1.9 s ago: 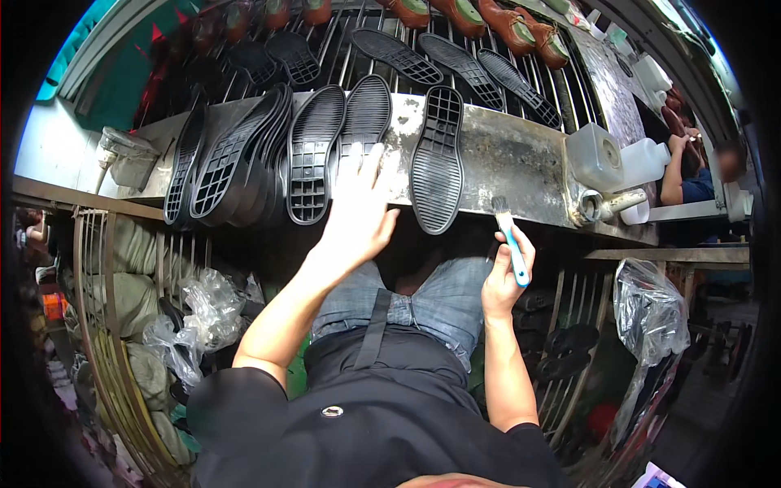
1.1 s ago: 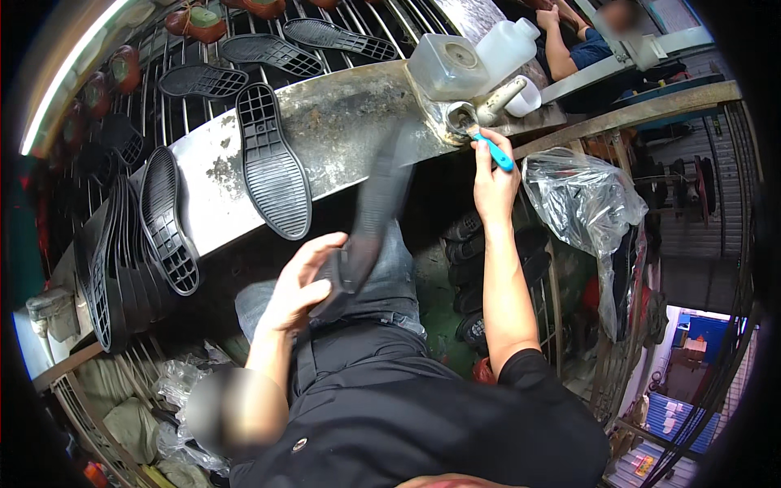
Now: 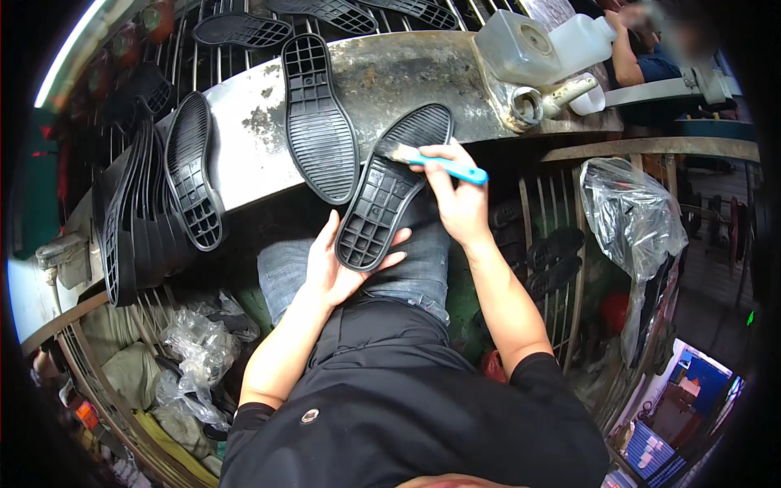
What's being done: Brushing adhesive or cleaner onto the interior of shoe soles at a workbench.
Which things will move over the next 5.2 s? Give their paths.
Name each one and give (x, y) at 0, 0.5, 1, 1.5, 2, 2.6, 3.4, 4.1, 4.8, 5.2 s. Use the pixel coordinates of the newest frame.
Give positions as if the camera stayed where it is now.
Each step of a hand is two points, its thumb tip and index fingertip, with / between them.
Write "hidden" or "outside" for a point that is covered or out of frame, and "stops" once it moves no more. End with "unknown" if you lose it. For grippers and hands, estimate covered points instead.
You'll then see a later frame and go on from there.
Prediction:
blue-handled brush: (437, 163) (493, 175) (495, 148) (407, 265) (513, 123) (508, 136) (468, 175) (457, 101) (432, 107) (447, 100)
black rubber shoe sole: (390, 187) (413, 195) (405, 177) (401, 178) (412, 183) (406, 180) (408, 184) (376, 76) (430, 2) (430, 2)
left hand: (332, 209)/(380, 205) (357, 221)/(402, 203) (328, 197)/(381, 186) (326, 201)/(375, 190) (338, 200)/(379, 186) (328, 200)/(376, 187) (333, 206)/(371, 188) (349, 92)/(352, 61) (384, 47)/(378, 27) (254, 208)/(234, 176)
right hand: (436, 159)/(432, 152) (490, 163)/(492, 160) (487, 147)/(488, 140) (389, 267)/(389, 246) (500, 117)/(504, 122) (503, 129)/(500, 128) (453, 174)/(457, 179) (439, 100)/(451, 87) (415, 101)/(428, 87) (432, 94)/(440, 82)

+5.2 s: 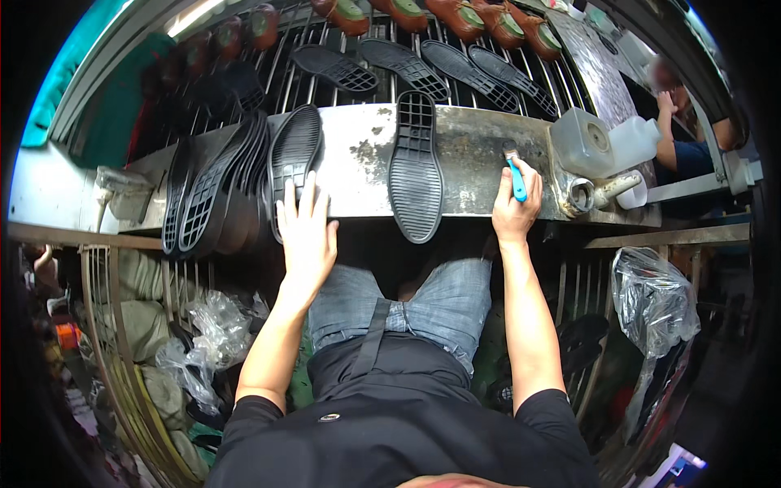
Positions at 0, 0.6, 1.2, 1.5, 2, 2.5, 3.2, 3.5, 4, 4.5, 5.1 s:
blue-handled brush: (516, 177) (435, 211) (437, 228) (533, 233) (590, 232) (528, 210) (497, 225) (439, 283) (526, 223) (549, 207) (466, 260)
black rubber shoe sole: (294, 165) (346, 196) (333, 195) (337, 223) (453, 238) (451, 236) (453, 231) stops
left hand: (331, 225)/(324, 190) (309, 236)/(302, 207) (286, 232)/(341, 208) (297, 251)/(345, 224) (404, 236)/(441, 249) (394, 249)/(430, 247) (381, 238)/(422, 236) (374, 240)/(415, 235) (389, 240)/(418, 230) (389, 237)/(423, 229) (381, 241)/(425, 238)
right hand: (506, 169)/(514, 160) (416, 220)/(428, 192) (422, 230)/(426, 206) (526, 227)/(529, 218) (588, 227)/(590, 221) (519, 207)/(522, 203) (500, 229)/(507, 221) (421, 290)/(434, 268) (517, 216)/(520, 221) (549, 201)/(549, 202) (460, 261)/(457, 252)

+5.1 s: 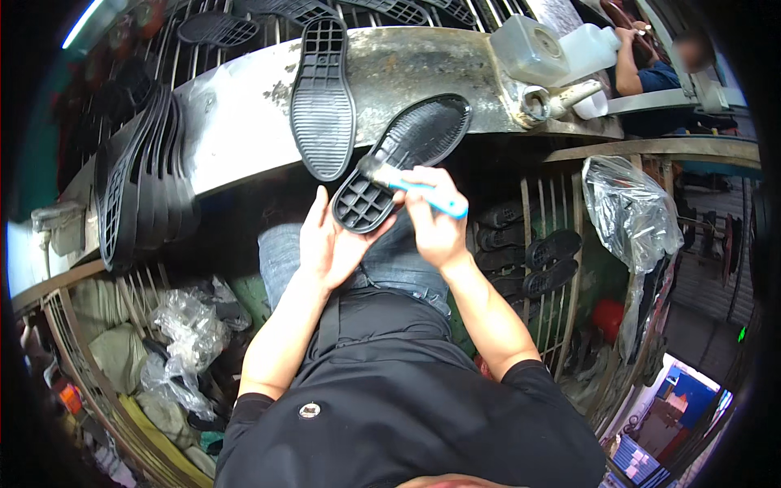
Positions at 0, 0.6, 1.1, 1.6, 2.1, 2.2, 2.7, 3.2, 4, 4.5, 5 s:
blue-handled brush: (415, 189) (485, 137) (468, 116) (436, 88) (436, 89) (438, 89) (455, 91) (451, 89) (454, 91) (455, 96) (446, 91)
black rubber shoe sole: (400, 161) (406, 165) (381, 109) outside (453, 2) stops
black rubber shoe sole: (322, 99) (322, 99) (322, 99) (322, 99) (322, 99) (322, 99) (274, 79) (250, 128) (248, 147) stops
black rubber shoe sole: (126, 177) (126, 177) (126, 177) (126, 177) (126, 177) (126, 177) (126, 177) (126, 177) (120, 169) (142, 135) (232, 104)
black rubber shoe sole: hidden hidden hidden hidden hidden hidden hidden (153, 177) (147, 165) (163, 150) (242, 122)
left hand: (317, 188)/(365, 173) (330, 191)/(363, 171) (331, 132)/(354, 106) outside (319, 70)/(307, 43) (293, 94)/(280, 70) (278, 125)/(269, 98) (229, 159)/(253, 139) (133, 226)/(102, 217) (162, 207)/(116, 207) (244, 179)/(235, 162)
right hand: (408, 191)/(403, 181) (474, 128)/(477, 137) (453, 112)/(464, 104) (418, 93)/(434, 76) (421, 91)/(437, 75) (422, 88)/(436, 74) (442, 86)/(449, 73) (440, 83)/(449, 72) (442, 86)/(449, 74) (441, 91)/(451, 76) (432, 90)/(443, 76)

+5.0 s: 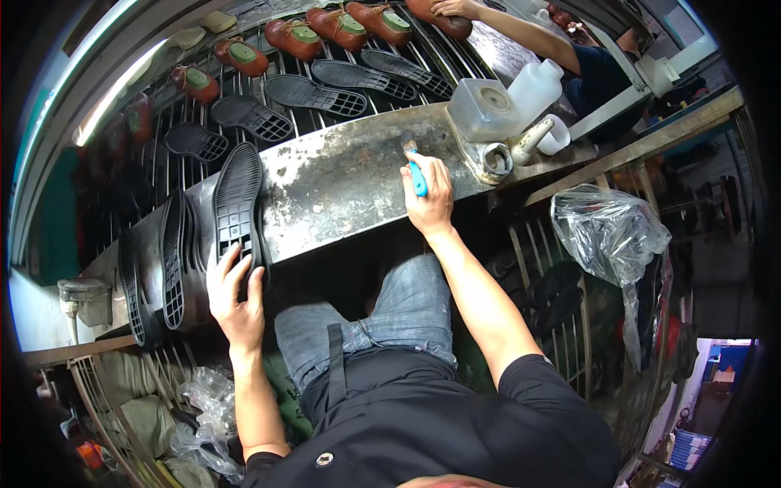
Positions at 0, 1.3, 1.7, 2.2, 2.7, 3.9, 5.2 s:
blue-handled brush: (415, 170) (442, 200) (463, 209) (499, 196) (371, 316) (424, 206) (412, 171)
black rubber shoe sole: (237, 207) (382, 248) (389, 248) (386, 239) (382, 239) (380, 240) (345, 169)
left hand: (256, 271)/(247, 258) (330, 278)/(360, 263) (334, 281)/(362, 258) (316, 267)/(349, 248) (313, 266)/(355, 251) (313, 263)/(348, 245) (292, 195)/(310, 170)
right hand: (403, 171)/(410, 156) (434, 204)/(435, 196) (454, 209)/(456, 202) (499, 189)/(493, 186) (359, 330)/(357, 306) (423, 206)/(423, 202) (393, 180)/(405, 165)

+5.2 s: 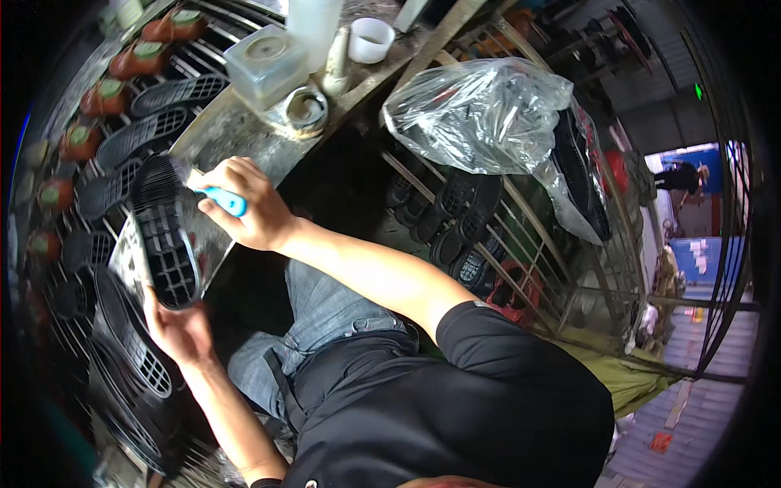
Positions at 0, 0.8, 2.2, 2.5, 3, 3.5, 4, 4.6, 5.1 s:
blue-handled brush: (214, 192) (210, 182) (225, 175) (229, 174) (344, 135) (289, 198) (289, 214) (262, 208) (276, 332)
black rubber shoe sole: (165, 232) (212, 58) (173, 91) stops
black rubber shoe sole: (132, 332) hidden (127, 321) (125, 325) (235, 298) (248, 265) (247, 274) (243, 259) (240, 265)
left hand: (142, 292)/(146, 250) (196, 75)/(209, 70) (167, 356)/(140, 348) (145, 391)/(133, 358) (214, 340)/(241, 310) (220, 321)/(239, 291) (225, 338)/(238, 290) (211, 321)/(228, 284) (208, 322)/(223, 285)
right hand: (202, 215)/(203, 192) (205, 200)/(208, 181) (213, 183)/(210, 164) (218, 180)/(215, 163) (327, 143)/(326, 132) (281, 202)/(275, 196) (280, 211)/(282, 201) (261, 209)/(255, 203) (272, 344)/(261, 336)

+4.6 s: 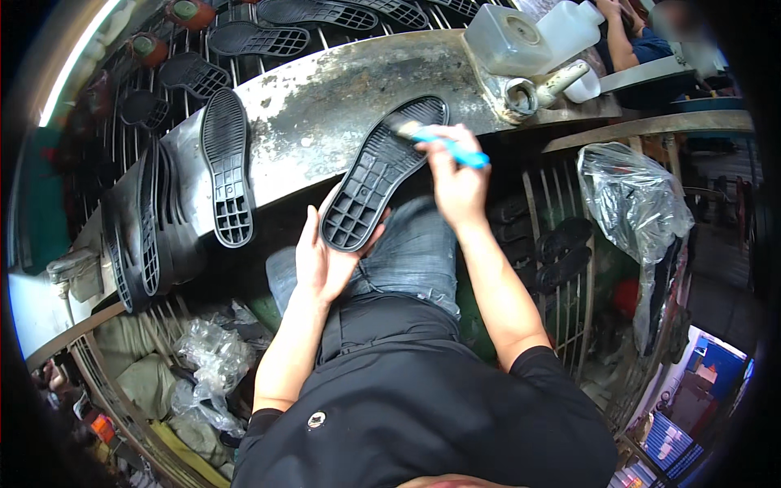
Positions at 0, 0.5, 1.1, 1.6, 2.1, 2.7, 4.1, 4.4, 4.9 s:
blue-handled brush: (442, 144) (388, 254) (487, 104) (493, 124) (368, 268) (484, 97) (424, 97) (417, 94) (425, 91)
black rubber shoe sole: (381, 173) (376, 176) (386, 177) (380, 178) (374, 177) (378, 182) outside outside outside
left hand: (308, 205)/(347, 184) (306, 204)/(344, 182) (312, 207)/(348, 182) (303, 204)/(342, 180) (305, 207)/(345, 186) (302, 208)/(340, 182) outside outside (269, 159)/(245, 127)
right hand: (443, 144)/(437, 136) (373, 262)/(370, 248) (477, 95)/(480, 102) (486, 115)/(480, 114) (352, 268)/(353, 254) (473, 92)/(476, 97) (404, 104)/(422, 83) (398, 103)/(416, 82) (409, 94)/(424, 79)

